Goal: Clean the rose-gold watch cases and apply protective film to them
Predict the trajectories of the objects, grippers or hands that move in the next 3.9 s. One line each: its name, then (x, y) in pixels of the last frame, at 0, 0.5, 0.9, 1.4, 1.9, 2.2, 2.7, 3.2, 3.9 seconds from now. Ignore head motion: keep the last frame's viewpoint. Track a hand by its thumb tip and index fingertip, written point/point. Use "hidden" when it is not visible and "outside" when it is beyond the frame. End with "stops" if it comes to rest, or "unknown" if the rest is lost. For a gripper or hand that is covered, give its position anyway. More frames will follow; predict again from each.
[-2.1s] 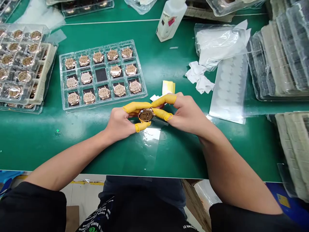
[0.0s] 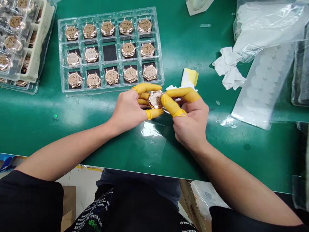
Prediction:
small yellow and white card: (190, 77) (196, 72) (171, 102) (175, 100) (157, 100) (157, 101) (171, 102) (194, 79) hidden
left hand: (161, 113)/(162, 91) (160, 113)/(162, 91) (159, 114)/(160, 92) (164, 116)/(162, 93) (160, 116)/(161, 95) (160, 116)/(162, 95) (160, 117)/(162, 95) (160, 115)/(163, 93) (161, 113)/(164, 102)
right hand: (166, 97)/(166, 93) (177, 78)/(200, 68) (164, 104)/(168, 103) (166, 104)/(169, 98) (170, 97)/(160, 104) (166, 96)/(161, 104) (177, 95)/(172, 98) (202, 79)/(205, 62) unknown

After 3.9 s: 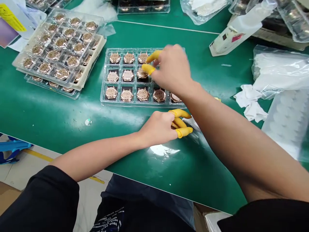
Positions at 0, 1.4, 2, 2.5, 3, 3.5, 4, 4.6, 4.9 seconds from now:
small white wiping cloth: (193, 122) (205, 113) (203, 125) (206, 122) (208, 119) (201, 121) (200, 122) (210, 117) (215, 113)
left hand: (188, 132)/(191, 122) (187, 130)/(187, 110) (185, 133)/(189, 114) (187, 133)/(190, 113) (187, 132)/(189, 113) (186, 131)/(188, 111) (188, 133)/(190, 113) (188, 131)/(188, 109) (192, 132)/(193, 109)

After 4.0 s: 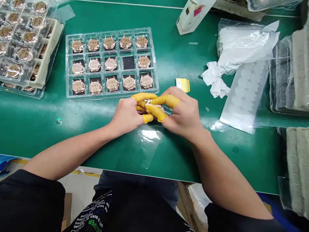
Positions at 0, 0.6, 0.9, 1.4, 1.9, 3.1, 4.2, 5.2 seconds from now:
small yellow and white card: (182, 84) (182, 84) (182, 84) (182, 84) (182, 84) (182, 84) (182, 81) (162, 107)
small white wiping cloth: (158, 106) (168, 100) (170, 96) (165, 103) stops
right hand: (154, 106)/(155, 106) (161, 98)/(162, 98) (168, 104)/(168, 91) (170, 104)/(171, 101) (168, 102)/(168, 95) (154, 104)/(157, 104) (175, 90)/(183, 86) (155, 110)/(158, 106)

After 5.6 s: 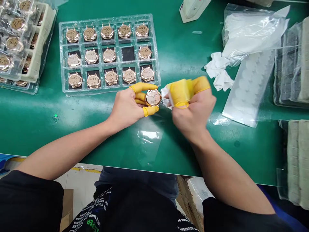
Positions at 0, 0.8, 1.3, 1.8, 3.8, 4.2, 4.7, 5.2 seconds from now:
rose-gold watch case: (154, 97) (129, 54) stops
rose-gold watch case: (145, 52) (144, 52) (144, 53) (159, 68) (155, 102) stops
small white wiping cloth: (166, 96) (166, 96) (166, 96) (166, 96) outside (177, 91) (167, 100) (171, 100)
left hand: (158, 111)/(157, 89) (152, 106)/(160, 89) (159, 111)/(161, 95) (161, 113)/(159, 92) (157, 114)/(158, 95) (158, 113)/(159, 94) stops

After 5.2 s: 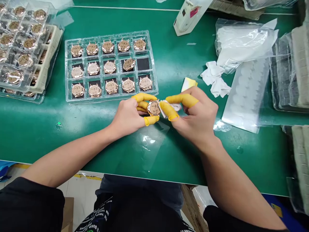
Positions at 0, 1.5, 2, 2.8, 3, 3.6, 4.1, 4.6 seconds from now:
small yellow and white card: (189, 84) (189, 84) (189, 84) (189, 84) (189, 84) (189, 84) (193, 96) (184, 114)
small white wiping cloth: (168, 108) (186, 91) (186, 91) (186, 91) (186, 91) (188, 73) (170, 70) (170, 70)
small white wiping cloth: (211, 72) (211, 72) (211, 72) (211, 72) (211, 72) (206, 77) (202, 81) (190, 86)
right hand: (160, 106)/(160, 106) (166, 110)/(167, 108) (159, 111)/(159, 111) (158, 109)/(161, 112) (156, 111)/(160, 113) (186, 80)/(193, 73) (190, 101)/(196, 96) (176, 111)/(176, 107)

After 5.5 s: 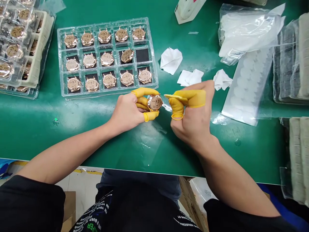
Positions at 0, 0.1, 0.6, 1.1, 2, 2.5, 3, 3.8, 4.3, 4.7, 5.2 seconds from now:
rose-gold watch case: (155, 102) (154, 103) (157, 105) (156, 104) (157, 102) (157, 106) (149, 84) (138, 54) stops
rose-gold watch case: (139, 34) (139, 34) (139, 34) (139, 34) (139, 34) (139, 34) (139, 34) (138, 35) (154, 102) stops
small yellow and white card: (176, 97) (164, 101) (155, 114) (161, 106) (160, 106) (166, 105) (171, 104) stops
small white wiping cloth: (171, 61) (171, 61) (171, 61) (171, 61) (171, 61) (171, 61) (171, 61) (171, 61) (171, 61) (171, 61) (166, 84)
left hand: (156, 116)/(159, 96) (155, 117)/(158, 97) (157, 118)/(158, 102) (157, 117)/(159, 94) (155, 116)/(159, 98) (156, 119)/(162, 99) (159, 119)/(160, 102) (158, 114)/(160, 103) (162, 117)/(156, 91) (156, 115)/(155, 95) (155, 115)/(155, 95)
right hand: (171, 103)/(168, 100) (166, 107)/(163, 104) (161, 112)/(155, 115) (160, 105)/(161, 107) (161, 107)/(159, 109) (164, 101)/(169, 83) unknown

